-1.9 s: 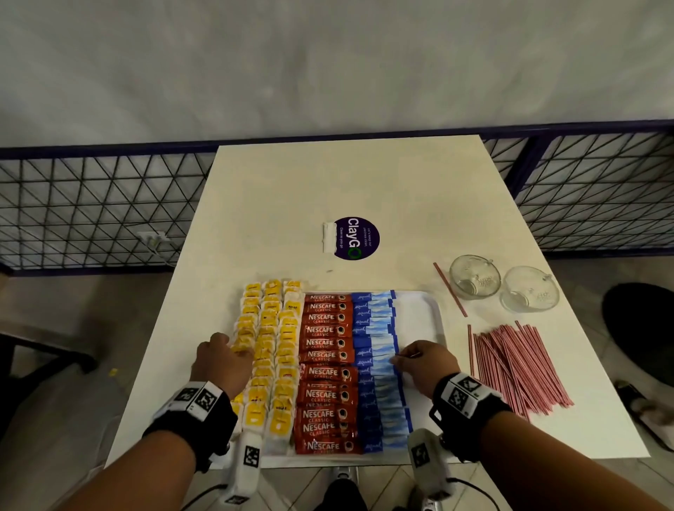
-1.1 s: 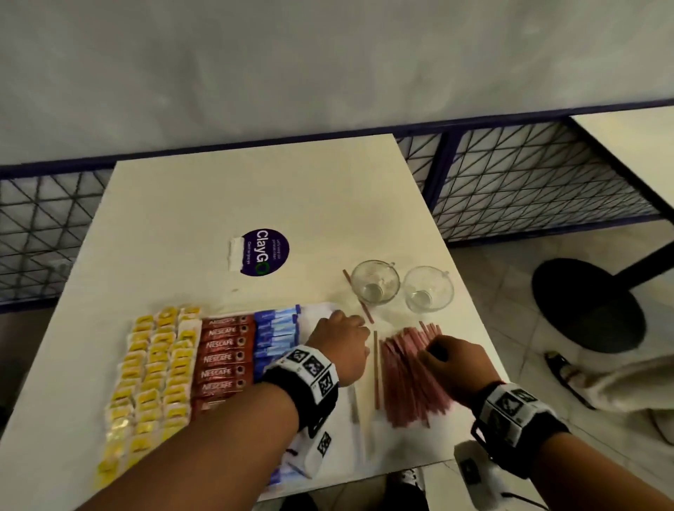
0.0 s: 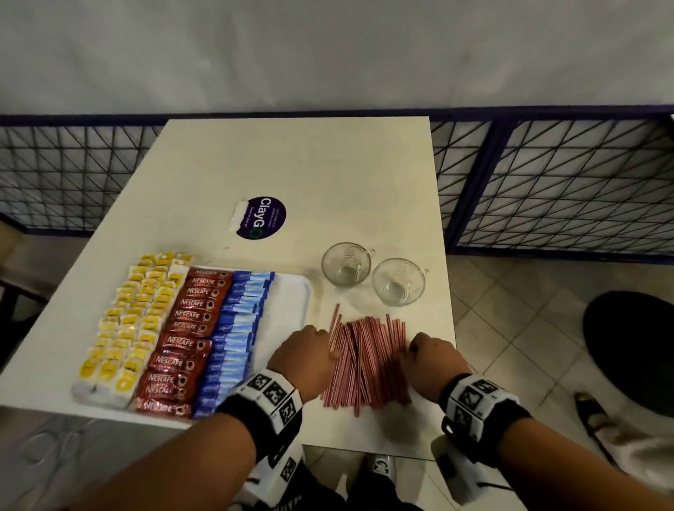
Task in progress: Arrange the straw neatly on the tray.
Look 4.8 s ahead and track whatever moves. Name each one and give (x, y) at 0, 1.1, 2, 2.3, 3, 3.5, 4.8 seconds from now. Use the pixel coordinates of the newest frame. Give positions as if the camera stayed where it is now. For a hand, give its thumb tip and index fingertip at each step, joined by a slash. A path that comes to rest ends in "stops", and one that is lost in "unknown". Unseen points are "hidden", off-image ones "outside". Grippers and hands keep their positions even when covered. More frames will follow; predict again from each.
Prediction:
first bunch of red straws: (358, 361) (359, 339) (307, 296) (300, 294) (288, 291) (283, 298) (276, 305)
second bunch of red straws: (383, 361) (383, 361) (383, 361) (383, 361) (383, 361) (383, 361) (367, 343)
left hand: (338, 348)/(322, 345) (342, 340)/(338, 340) (314, 297)/(308, 292) (299, 297)/(295, 295) (290, 311)/(286, 304) (282, 323)/(288, 302) (355, 341)/(351, 335)
right hand: (398, 350)/(411, 351) (378, 340)/(398, 342) (330, 231)/(302, 259) (274, 262)/(271, 275) (298, 334)/(308, 338) (297, 330)/(304, 334) (372, 336)/(379, 364)

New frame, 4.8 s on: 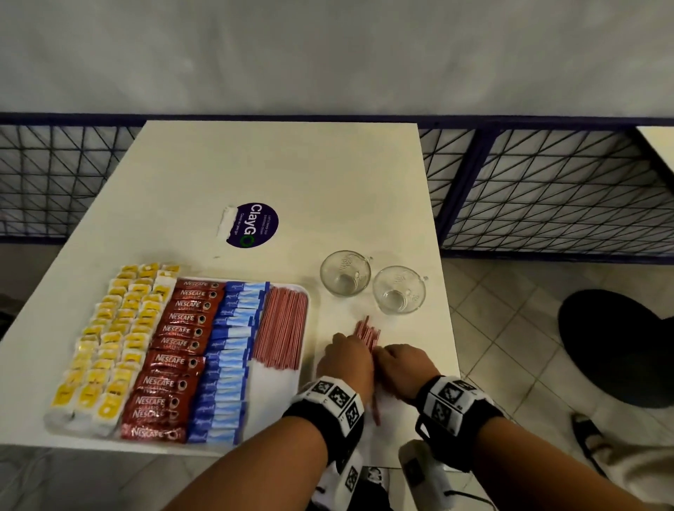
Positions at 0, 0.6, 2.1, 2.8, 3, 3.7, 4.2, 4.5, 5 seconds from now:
second bunch of red straws: (371, 353) (358, 336) (338, 273) (353, 300) (360, 300) (280, 292) (297, 350) (305, 379) (305, 376)
left hand: (358, 351)/(353, 345) (347, 348)/(341, 346) (353, 252)/(354, 267) (346, 304)/(341, 291) (348, 303)/(345, 294) (275, 278)/(271, 290) (280, 365)/(276, 367) (276, 379)/(268, 363) (276, 412)/(266, 386)
right hand: (376, 346)/(385, 374) (392, 371)/(399, 375) (385, 309)/(355, 334) (393, 231)/(345, 254) (348, 232)/(317, 266) (293, 291)/(277, 328) (290, 370)/(302, 378) (293, 377)/(305, 377) (285, 394)/(287, 389)

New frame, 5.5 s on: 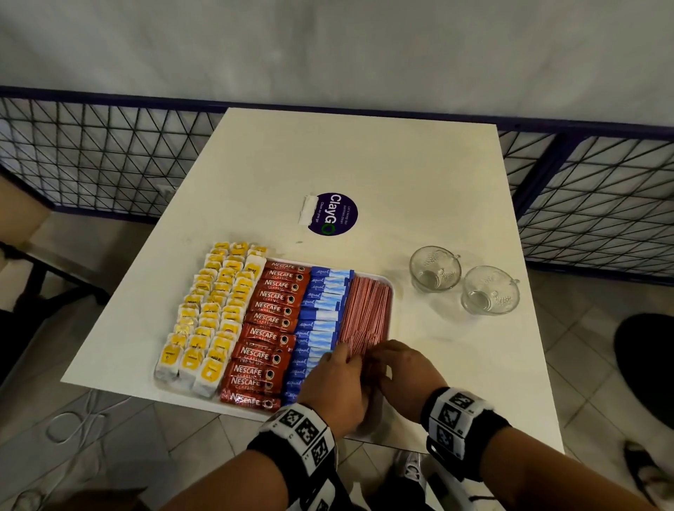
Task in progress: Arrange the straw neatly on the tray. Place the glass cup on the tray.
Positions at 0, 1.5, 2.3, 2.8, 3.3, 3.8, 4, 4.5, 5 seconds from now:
second bunch of red straws: (369, 385) (391, 286) stops
white tray of packets: (278, 335) (279, 339) (275, 258) (300, 209) stops
clear glass cup: (435, 270) (435, 270) (435, 270) hidden hidden hidden hidden (438, 266) (422, 216)
left hand: (368, 385)/(359, 365) (186, 306)/(188, 314) (175, 237)/(177, 250) (218, 191)/(221, 199) (227, 199)/(229, 206) (216, 157)/(220, 162) (290, 140)/(293, 146) (445, 285)/(431, 242) (421, 237)/(423, 193)
right hand: (375, 370)/(363, 360) (388, 352)/(388, 357) (382, 259)/(387, 266) (387, 214)/(396, 220) (385, 214)/(393, 223) (378, 194)/(384, 192) (378, 163)/(381, 159) (480, 273)/(503, 237) (471, 317)/(503, 271)

